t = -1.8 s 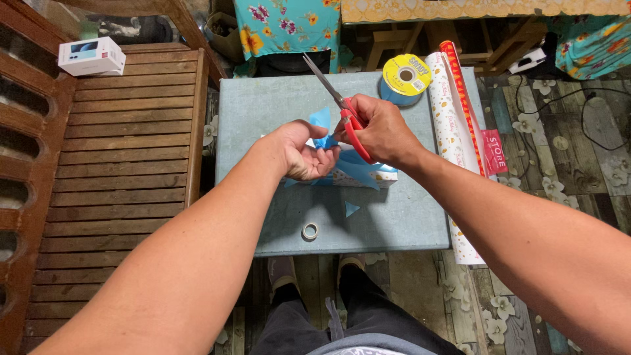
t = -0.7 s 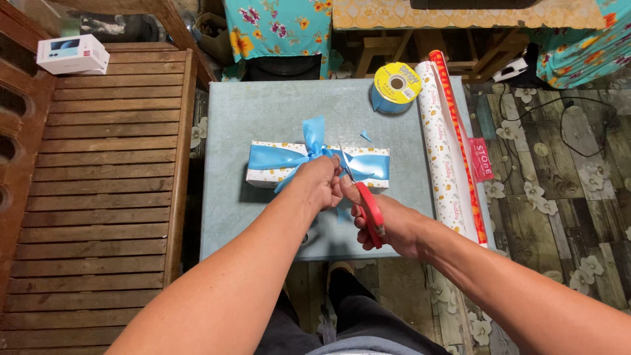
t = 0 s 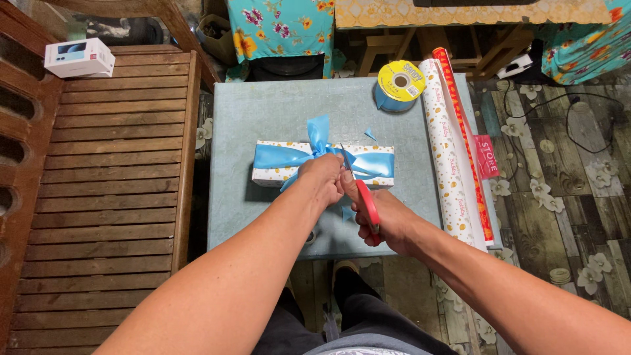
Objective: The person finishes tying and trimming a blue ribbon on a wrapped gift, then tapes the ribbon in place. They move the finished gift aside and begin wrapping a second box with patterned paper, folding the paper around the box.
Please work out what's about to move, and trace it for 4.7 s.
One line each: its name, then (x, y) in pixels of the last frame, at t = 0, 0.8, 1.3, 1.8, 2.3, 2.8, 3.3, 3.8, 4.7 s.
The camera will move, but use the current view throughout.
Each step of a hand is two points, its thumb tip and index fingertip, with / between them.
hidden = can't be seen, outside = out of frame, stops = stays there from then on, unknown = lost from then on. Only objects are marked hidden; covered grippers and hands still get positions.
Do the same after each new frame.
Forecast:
red-handled scissors: (360, 189) (363, 185) (363, 180) (368, 171) (448, 125) (402, 117) (338, 100) (333, 101) (342, 108)
blue ribbon bow: (321, 151) (322, 153) (324, 146) (327, 147) (323, 165) (323, 168) (321, 161) stops
left hand: (340, 155)/(340, 161) (342, 162)/(342, 164) (343, 155)/(340, 158) (343, 157)/(343, 162) (308, 123)/(300, 139) (316, 133)/(310, 131) (311, 128)/(309, 124) (310, 113)/(312, 124) (321, 138)/(316, 138)
right hand: (349, 175)/(359, 213) (349, 164)/(358, 207) (347, 160)/(358, 202) (355, 151)/(363, 191) (427, 112)/(427, 135) (373, 137)/(382, 138) (323, 131)/(332, 119) (317, 129)/(326, 117) (324, 116)/(337, 130)

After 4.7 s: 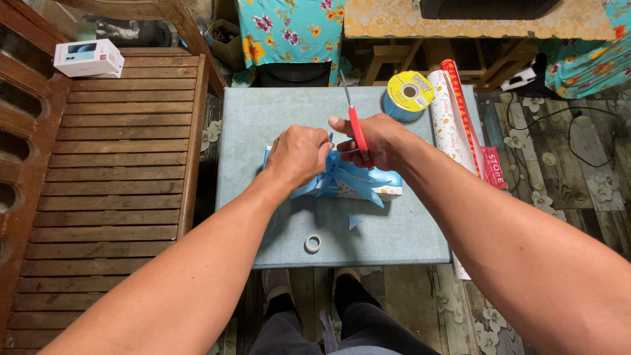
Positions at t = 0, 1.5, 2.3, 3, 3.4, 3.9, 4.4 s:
red-handled scissors: (353, 116) (368, 140) (380, 216) (375, 211) (381, 208) (383, 204) (381, 200)
blue ribbon bow: (333, 169) (342, 164) (341, 162) stops
left hand: (330, 146)/(326, 145) (339, 155)/(337, 160) (343, 156)/(341, 165) (343, 155)/(345, 161) (344, 152)/(346, 160) (347, 158)/(346, 166) (345, 169)/(341, 170)
right hand: (334, 124)/(346, 139) (347, 150)/(350, 156) (355, 189)/(362, 221) (346, 186)/(356, 220) (350, 182)/(362, 219) (353, 172)/(367, 216) (351, 170)/(361, 213)

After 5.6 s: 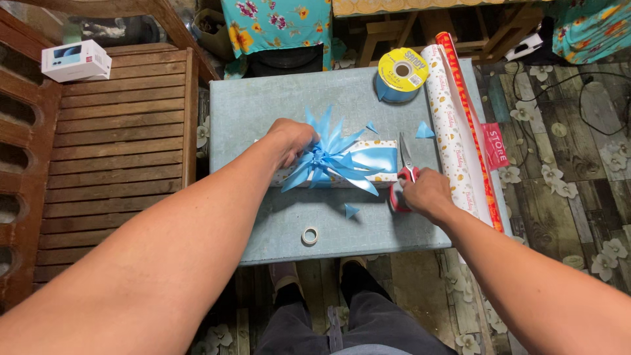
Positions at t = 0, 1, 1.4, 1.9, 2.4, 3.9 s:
small roll of clear tape: (310, 236) (310, 236) (310, 236) (310, 236) (310, 236) (319, 157)
blue ribbon bow: (321, 158) (314, 155) (316, 158) (313, 161) (332, 181) (332, 181)
left hand: (318, 138)/(309, 148) (294, 147)/(291, 147) (317, 146)/(307, 147) (307, 145)/(323, 123) (261, 154)/(253, 156) (316, 141)/(324, 158)
right hand: (404, 179)/(418, 182) (338, 142)/(351, 143) (322, 155)/(346, 142) (330, 152)/(353, 138) (404, 128)/(409, 133) (325, 167)/(319, 174)

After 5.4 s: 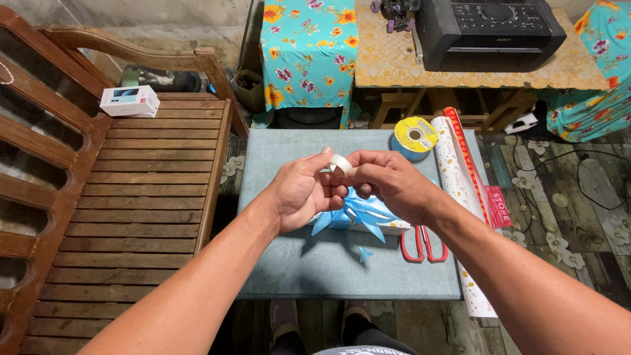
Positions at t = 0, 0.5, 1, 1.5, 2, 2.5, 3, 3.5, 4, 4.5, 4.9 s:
small roll of clear tape: (339, 166) (343, 162) (345, 164) (347, 162) (341, 156) (350, 162) (347, 156) (357, 160) (353, 157) (357, 164) (355, 163)
left hand: (328, 146)/(346, 168) (339, 146)/(338, 159) (337, 148)/(348, 171) (341, 140)/(339, 171) (336, 138)/(348, 165) (345, 138)/(348, 167) (333, 139)/(352, 163) (354, 142)/(366, 166) (343, 133)/(358, 163) (345, 138)/(355, 166) (346, 139)/(355, 168)
right hand: (351, 171)/(341, 179) (348, 160)/(350, 176) (355, 163)/(349, 172) (354, 160)/(349, 172) (355, 160)/(345, 164) (357, 161)/(350, 167) (365, 162)/(351, 161) (360, 154)/(359, 165) (365, 155)/(355, 161) (361, 157)/(355, 168) (366, 161)/(356, 168)

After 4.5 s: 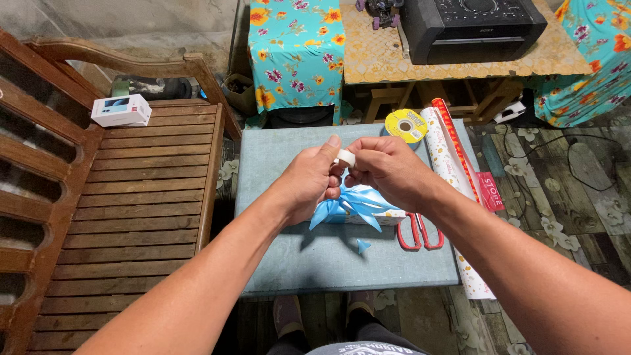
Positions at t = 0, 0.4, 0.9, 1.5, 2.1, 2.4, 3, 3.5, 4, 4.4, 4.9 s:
blue ribbon bow: (344, 198) (344, 198) (344, 198) (344, 198) (344, 198) (344, 198) (337, 189) (325, 192) stops
left hand: (333, 134)/(345, 161) (334, 135)/(345, 163) (329, 148)/(327, 155) (339, 151)/(331, 150) (344, 153)/(333, 153) (342, 151)/(331, 150) (338, 203)/(329, 183) (313, 195)/(336, 181) (329, 182)/(324, 175) (326, 186)/(316, 191) (331, 190)/(322, 177)
right hand: (349, 153)/(344, 163) (354, 156)/(346, 163) (346, 169)/(343, 178) (345, 160)/(351, 153) (350, 159)/(362, 158) (358, 162)/(366, 172) (360, 194)/(357, 199) (338, 188)/(338, 189) (334, 199)/(335, 201) (337, 197)/(338, 198) (339, 195)/(342, 199)

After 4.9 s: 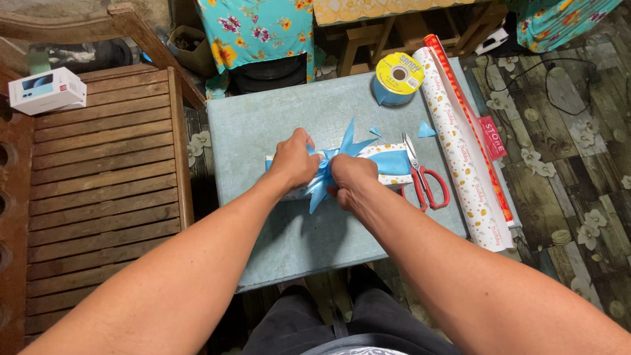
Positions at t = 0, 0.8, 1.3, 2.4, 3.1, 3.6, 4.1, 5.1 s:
left hand: (321, 156)/(308, 143) (323, 162)/(326, 142) (322, 167)/(334, 159) (310, 177)/(329, 168) (306, 181)/(323, 175) (314, 178)/(326, 169) (323, 176)/(327, 166) (325, 183)/(322, 168)
right hand: (332, 162)/(335, 165) (339, 160)/(341, 168) (336, 159)/(339, 170) (311, 166)/(320, 185) (325, 164)/(323, 175) (326, 177)/(327, 186) (331, 176)/(331, 186) (330, 184)/(326, 200)

